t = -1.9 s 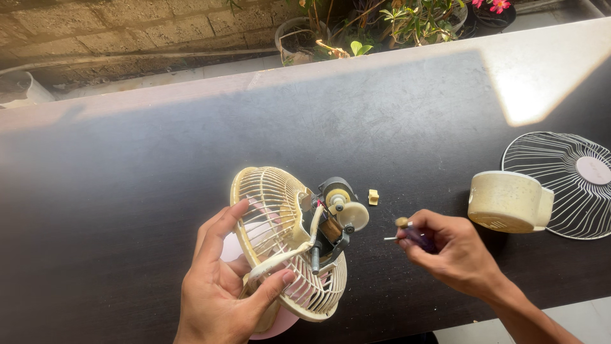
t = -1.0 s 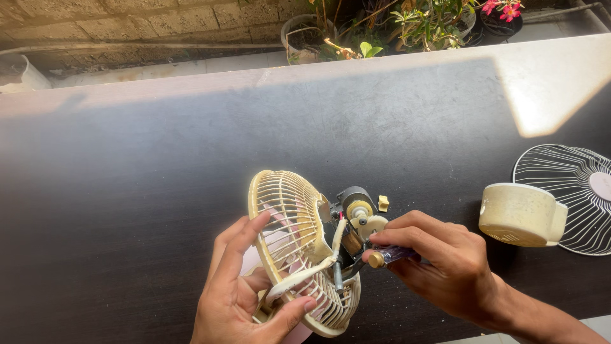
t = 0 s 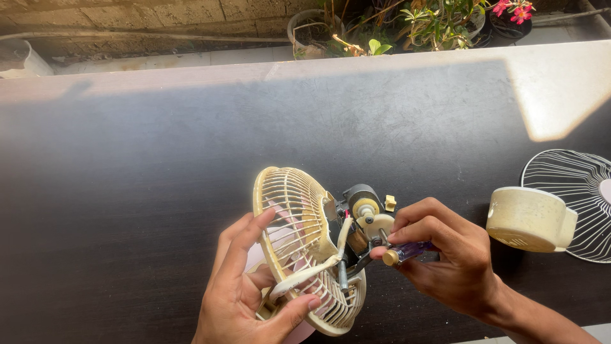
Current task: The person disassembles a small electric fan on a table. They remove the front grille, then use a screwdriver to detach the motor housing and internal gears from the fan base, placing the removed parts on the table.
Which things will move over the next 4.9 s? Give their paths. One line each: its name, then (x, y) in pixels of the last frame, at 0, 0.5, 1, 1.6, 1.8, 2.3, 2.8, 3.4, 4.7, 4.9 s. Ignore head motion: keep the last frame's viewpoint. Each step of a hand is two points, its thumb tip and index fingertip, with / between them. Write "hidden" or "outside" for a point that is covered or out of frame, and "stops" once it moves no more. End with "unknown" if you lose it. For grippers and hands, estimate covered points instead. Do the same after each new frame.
cream fan head with rear grille, pink blades and motor: (315, 247) (315, 243) (323, 240) (334, 233) (335, 232) (337, 226) (330, 225) (309, 208) (295, 199) (303, 199)
pink and cream fan base: (277, 304) (270, 295) (281, 309) (241, 200) stops
clear purple screwdriver: (401, 251) (409, 246) (419, 239) (428, 250) (430, 243) (459, 198) (428, 204) (417, 226) (397, 235) (384, 236)
left hand: (309, 293)/(274, 212) (303, 271)/(280, 208) (327, 266)/(296, 213) (342, 249)/(314, 201) (338, 249)/(313, 201) (338, 240)/(313, 192) (304, 229)/(305, 181) (275, 181)/(299, 151) (266, 162)/(293, 137) (283, 163)/(308, 142)
right hand: (375, 254)/(390, 236) (387, 242)/(385, 226) (394, 237)/(395, 220) (403, 236)/(411, 224) (406, 232)/(413, 216) (430, 188)/(436, 176) (409, 213)/(410, 197) (399, 235)/(393, 217) (374, 239)/(376, 216) (361, 238)/(363, 213)

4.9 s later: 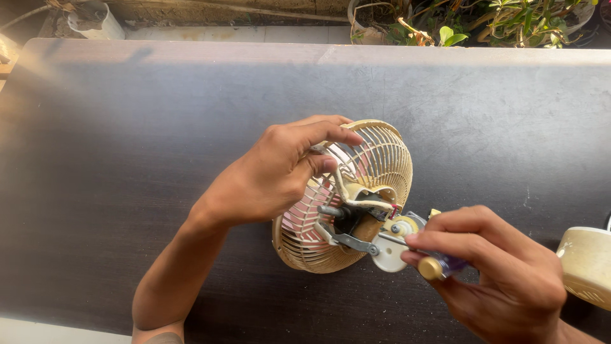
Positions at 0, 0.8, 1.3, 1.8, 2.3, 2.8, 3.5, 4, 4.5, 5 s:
cream fan head with rear grille, pink blades and motor: (346, 203) (354, 212) (352, 210) (349, 215) (354, 215) (365, 215) (364, 217) (341, 206) (339, 202) (338, 195)
clear purple screwdriver: (434, 262) (417, 247) (424, 234) (429, 239) (413, 253) (421, 255) (427, 246) (470, 204) (472, 221) (475, 222)
left hand: (329, 160)/(361, 140) (341, 176)/(368, 155) (341, 169)/(364, 147) (326, 184)/(358, 153) (341, 190)/(370, 153) (350, 198)/(379, 160) (346, 198)/(377, 164) (302, 162)/(343, 141) (293, 154)/(335, 135) (295, 156)/(335, 130)
right hand: (405, 257)/(413, 232) (404, 256)/(400, 241) (410, 246)/(414, 228) (431, 251)/(422, 232) (416, 257)/(406, 238) (406, 266)/(408, 240) (421, 249)/(418, 238) (465, 219)/(458, 191) (468, 226)/(507, 193) (480, 227)/(517, 193)

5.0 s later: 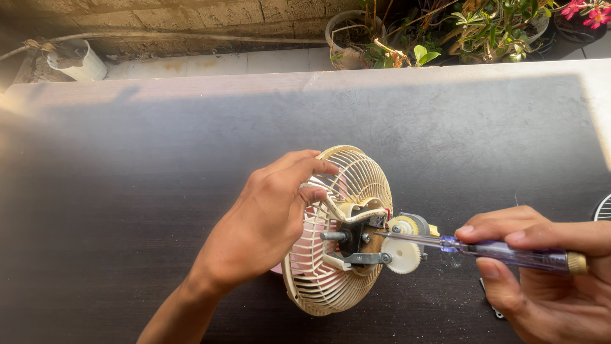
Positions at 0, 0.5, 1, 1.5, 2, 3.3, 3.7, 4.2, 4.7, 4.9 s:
cream fan head with rear grille, pink blades and motor: (344, 231) (348, 221) (354, 219) (351, 221) (344, 224) (346, 227) (361, 217) (427, 215) (427, 241) (426, 239)
pink and cream fan base: (283, 229) (283, 229) (283, 229) hidden hidden (284, 240) (286, 244) (315, 268) (327, 283) (329, 286)
clear purple screwdriver: (482, 249) (463, 261) (454, 277) (449, 272) (518, 247) (420, 335) stops
left hand: (297, 194)/(335, 166) (320, 188)/(337, 165) (325, 213)/(344, 195) (319, 220)/(346, 195) (300, 221)/(339, 183) (277, 220)/(274, 186) (271, 240)/(264, 201) (294, 276)/(299, 237) (313, 278)/(318, 247) (327, 281)/(325, 260)
right hand: (486, 253)/(519, 220) (477, 270)/(495, 248) (488, 288)/(484, 269) (481, 285)/(486, 274) (506, 277)/(510, 263) (390, 233)/(383, 183) (406, 239)/(399, 188) (446, 259)/(430, 211) (435, 281)/(386, 231) (429, 282)/(376, 229)

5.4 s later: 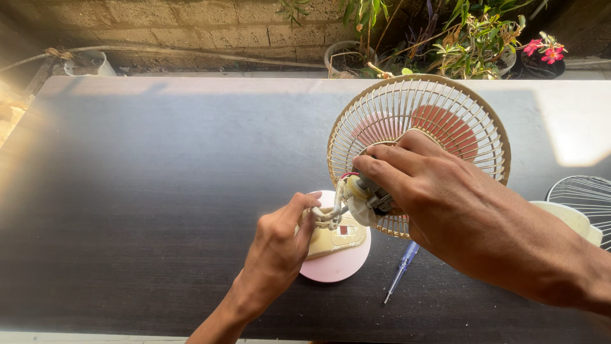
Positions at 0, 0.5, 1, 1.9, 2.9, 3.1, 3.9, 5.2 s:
cream fan head with rear grille, pink blades and motor: (412, 161) (410, 159) (388, 142) (418, 185) (418, 195) (416, 202) (411, 202) (395, 197)
pink and cream fan base: (330, 239) (330, 239) (330, 239) (325, 241) (323, 243) (323, 245) (325, 245) (312, 242)
left hand: (315, 213)/(316, 202) (314, 216)/(319, 199) (333, 234)/(327, 208) (314, 208)/(311, 199) (310, 212)/(312, 202) (313, 220)/(315, 207) (333, 224)/(313, 188) (479, 296)/(473, 262)
right hand: (410, 200)/(358, 159) (395, 214)/(350, 165) (386, 219)/(341, 179) (372, 212)/(336, 172) (340, 221)/(332, 190) (339, 223)/(336, 199) (346, 234)/(320, 176) (484, 286)/(476, 252)

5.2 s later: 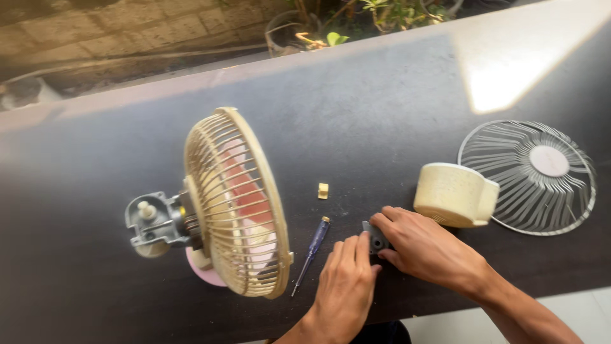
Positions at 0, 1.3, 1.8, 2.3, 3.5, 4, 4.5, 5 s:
cream fan head with rear grille, pink blades and motor: (224, 205) (224, 205) (224, 205) (224, 205) (213, 189) (219, 202) (227, 194) (231, 191)
grey gearbox cover: (375, 238) hidden outside (61, 197) (160, 254) (154, 224) (135, 216) (140, 213)
right hand: (385, 259)/(377, 225) (402, 249)/(401, 245) (408, 259)/(392, 236) (333, 231)/(329, 177) (229, 204)/(229, 131) (238, 218)/(220, 145) (254, 198)/(244, 143) (254, 196)/(244, 141)

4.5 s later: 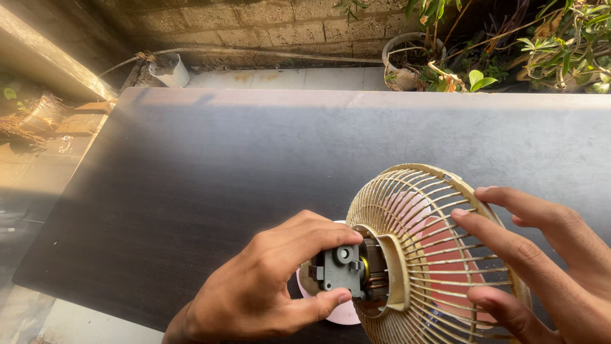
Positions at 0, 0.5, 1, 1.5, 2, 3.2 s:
cream fan head with rear grille, pink blades and motor: (420, 263) (420, 259) (420, 259) (420, 257) (429, 260) (450, 260)
grey gearbox cover: (341, 269) (342, 264) (340, 264) (337, 262) (350, 265) (352, 278)
left hand: (345, 303)/(358, 238) (344, 300)/(357, 230) (340, 298)/(349, 230) (340, 293)/(337, 234) (325, 284)/(327, 264) (328, 282)/(337, 264)
right hand: (470, 290)/(462, 216) (465, 285)/(459, 212) (461, 284)/(458, 207) (459, 279)/(453, 209) (479, 270)/(475, 205) (464, 328)/(445, 283)

